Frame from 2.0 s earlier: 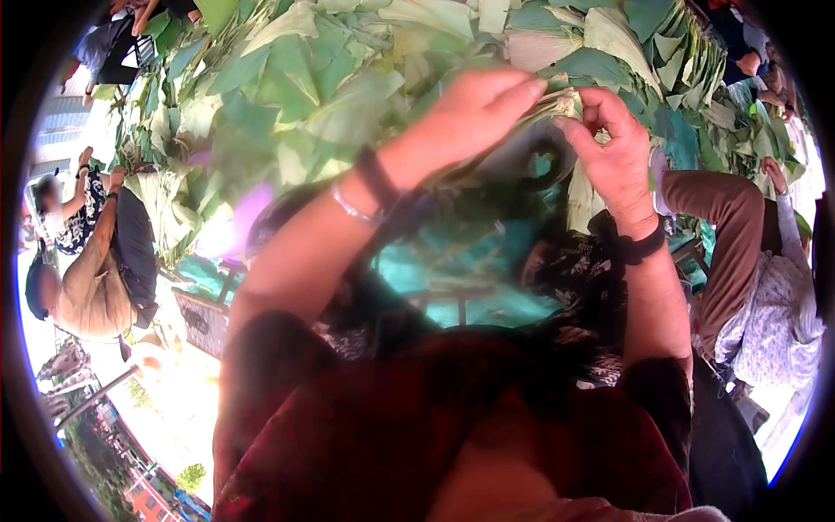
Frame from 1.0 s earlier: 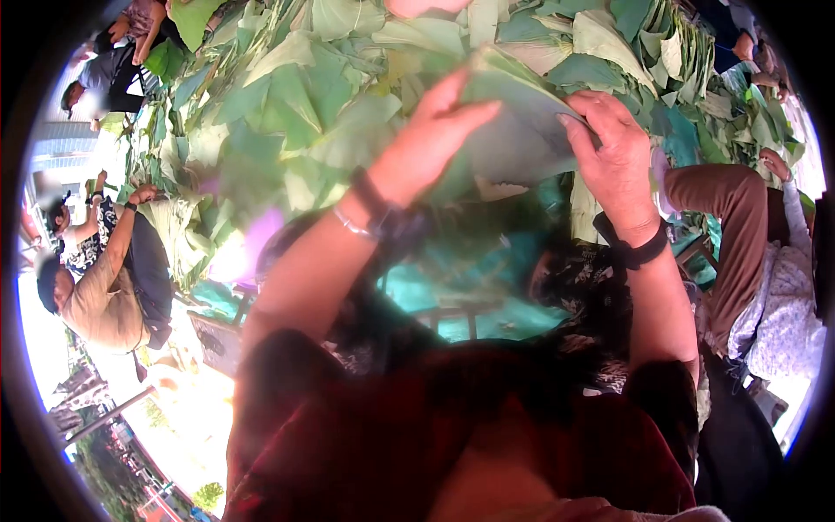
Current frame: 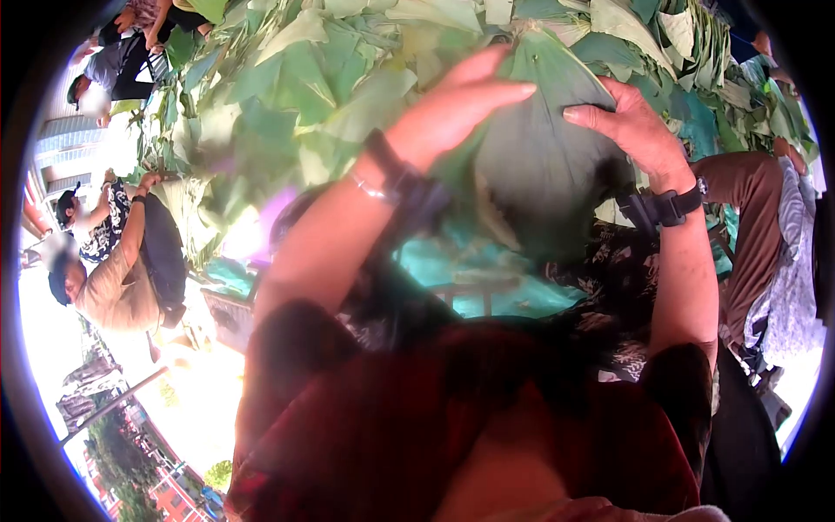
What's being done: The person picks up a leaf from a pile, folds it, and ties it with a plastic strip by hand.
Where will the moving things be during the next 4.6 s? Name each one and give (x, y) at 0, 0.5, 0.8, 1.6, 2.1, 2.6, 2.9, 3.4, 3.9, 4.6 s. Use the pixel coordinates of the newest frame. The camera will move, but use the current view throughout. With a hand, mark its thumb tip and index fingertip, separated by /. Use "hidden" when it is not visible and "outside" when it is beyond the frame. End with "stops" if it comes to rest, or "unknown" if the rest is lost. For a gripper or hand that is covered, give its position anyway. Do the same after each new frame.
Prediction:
stack of folded green lotus leaves: (545, 144) (581, 109) (589, 111) (516, 94) (490, 66) (583, 94) (568, 80) (562, 72) (543, 65) (540, 106)
left hand: (527, 86)/(533, 54) (492, 105)/(495, 81) (517, 97)/(510, 71) (455, 37)/(512, 62) (477, 68)/(494, 48) (550, 163)/(575, 122) (592, 139)/(562, 75) (495, 33)/(517, 31) (492, 36)/(503, 26) (470, 81)/(480, 71)
right hand: (571, 111)/(565, 89) (627, 73)/(622, 51) (628, 65)/(623, 48) (554, 138)/(528, 108) (527, 163)/(517, 118) (560, 91)/(552, 84) (613, 64)/(592, 56) (626, 56)/(618, 42) (621, 61)/(626, 45) (604, 87)/(604, 72)

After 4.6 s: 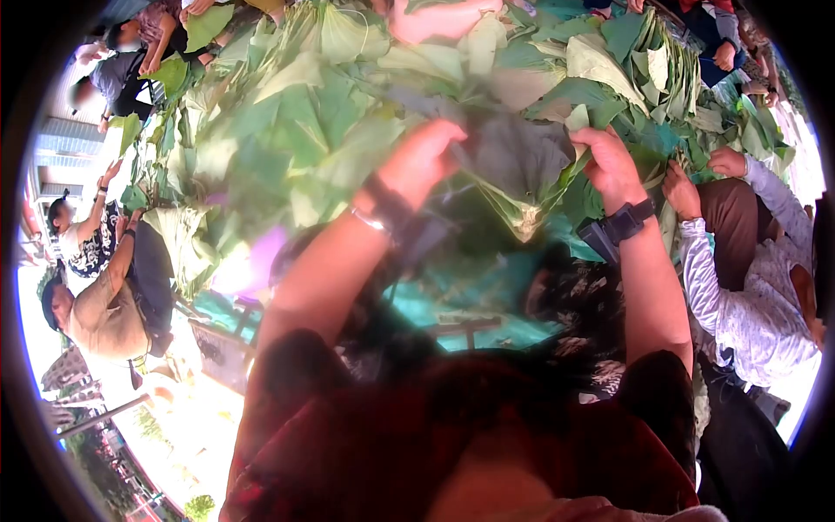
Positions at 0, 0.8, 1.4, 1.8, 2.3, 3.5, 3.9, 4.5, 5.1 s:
stack of folded green lotus leaves: (517, 154) (495, 148) (485, 143) (490, 133) (495, 108) (488, 131) (485, 123) (498, 122) (488, 125)
left hand: (455, 133)/(465, 123) (492, 129)/(493, 123) (465, 111)/(476, 103) (472, 110)/(475, 96) (476, 109)/(480, 104) (484, 100)/(483, 105) (475, 107)/(475, 110) (482, 110)/(485, 110) (475, 117)/(477, 118)
right hand: (575, 133)/(575, 119) (537, 160)/(519, 119) (531, 124)/(552, 102) (533, 122)/(527, 107) (513, 120)/(525, 102) (566, 332)/(573, 330) (566, 331)/(571, 329) (579, 323)/(583, 327) (581, 318)/(581, 321)

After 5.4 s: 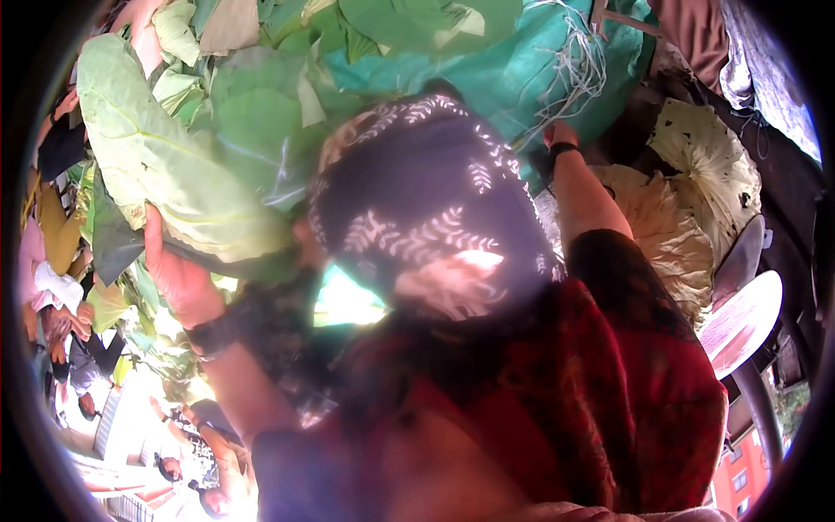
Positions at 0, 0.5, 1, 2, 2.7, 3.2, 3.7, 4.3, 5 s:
stack of folded green lotus leaves: (168, 176) (174, 170) (179, 169) (171, 172) (198, 355) (277, 402) (316, 430) (322, 391) (355, 344)
white plastic strip: (538, 128) (543, 128) (542, 124) hidden hidden (557, 284) outside hidden (737, 157)
right hand: (543, 118)/(546, 121) (551, 118)/(553, 119) (546, 114)/(550, 119) (531, 100)/(537, 96) (340, 273)/(257, 139) (629, 340)/(593, 304) outside/(551, 476) (540, 188)/(554, 137) (632, 171)/(615, 143)

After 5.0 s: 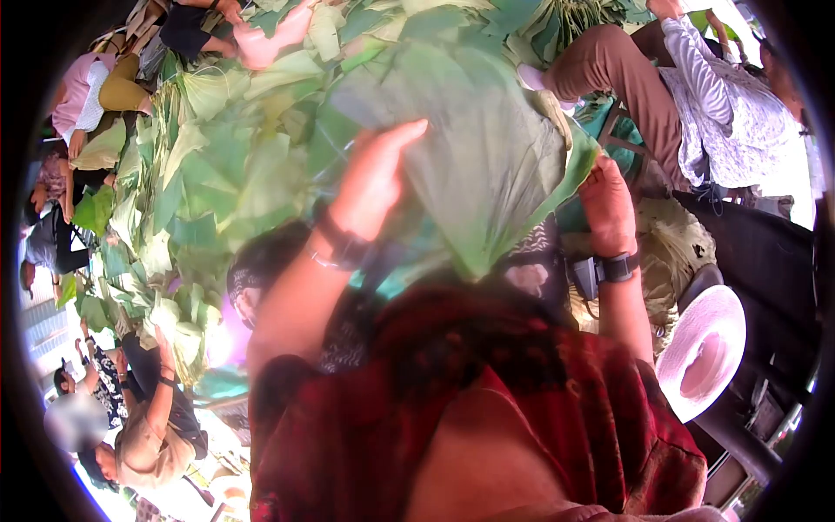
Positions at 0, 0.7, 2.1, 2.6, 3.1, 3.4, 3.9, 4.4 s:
stack of folded green lotus leaves: (480, 157) (496, 159) (452, 159) (457, 162) (462, 161) (463, 168) stops
white plastic strip: (615, 101) (646, 163) (509, 117) (496, 118) (487, 129) (457, 107) (467, 128) (474, 137)
left hand: (422, 120)/(425, 107) (437, 127)/(429, 102) (319, 114)/(323, 91) (409, 157)/(429, 117) (463, 146)/(490, 95) (476, 145)/(502, 93) (463, 133)/(468, 83) (467, 154)/(464, 148)
right hand: (599, 159)/(591, 150) (668, 168)/(666, 149) (529, 144)/(527, 135) (521, 144)/(518, 133) (505, 147)/(490, 130) (494, 152)/(485, 138) (492, 140)/(475, 133) (493, 134)/(481, 132)

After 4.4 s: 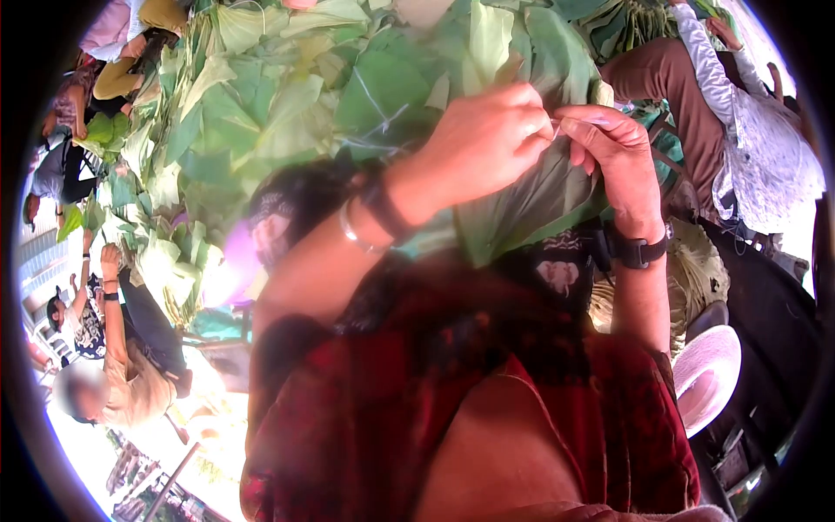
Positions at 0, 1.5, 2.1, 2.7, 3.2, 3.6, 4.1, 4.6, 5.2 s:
white plastic strip: (553, 123) (543, 121) (581, 139) (583, 122) (576, 123) (562, 124) (563, 122) (574, 120) (559, 138)
left hand: (544, 140)/(543, 133) (543, 90)/(539, 107) (565, 137)/(569, 133) (555, 129)/(568, 122) (556, 133)/(556, 123) (551, 130)/(548, 124) (547, 135)/(552, 125) (553, 140)/(562, 136) (548, 132)/(551, 126)
right hand: (571, 125)/(560, 119) (576, 161)/(560, 142) (564, 140)/(556, 131) (573, 133)/(560, 131) (579, 132)/(569, 128) (565, 141)/(569, 131) (569, 144)/(566, 124) (578, 140)/(579, 121) (570, 151)/(576, 140)

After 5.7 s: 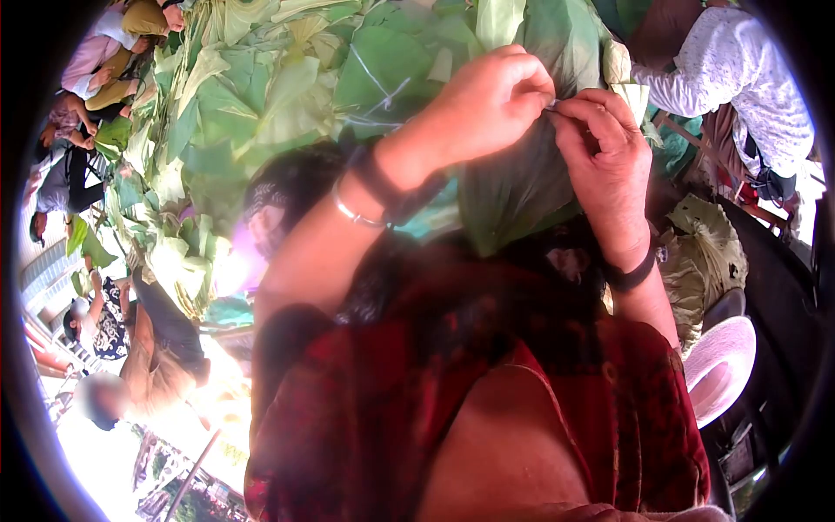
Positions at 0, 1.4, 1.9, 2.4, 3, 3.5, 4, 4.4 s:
stack of folded green lotus leaves: (532, 134) (532, 134) (532, 134) (532, 134) (540, 120) (525, 95) (431, 49) (403, 100)
white plastic strip: (551, 107) (558, 112) (553, 108) (549, 105) (544, 106) (538, 91) (438, 38) (404, 95)
left hand: (540, 99)/(544, 93) (544, 101)/(549, 95) (529, 90)/(538, 87) (521, 82)/(527, 66) (496, 76)/(487, 72) (452, 42)/(464, 37) (331, 18)/(348, 20) (338, 80)/(363, 69)
right hand: (568, 121)/(565, 108) (576, 124)/(580, 121) (575, 126)/(580, 123) (571, 126)/(575, 120) (617, 131)/(635, 114) (628, 104)/(627, 80) (574, 27)/(601, 11) (491, 83)/(489, 56)

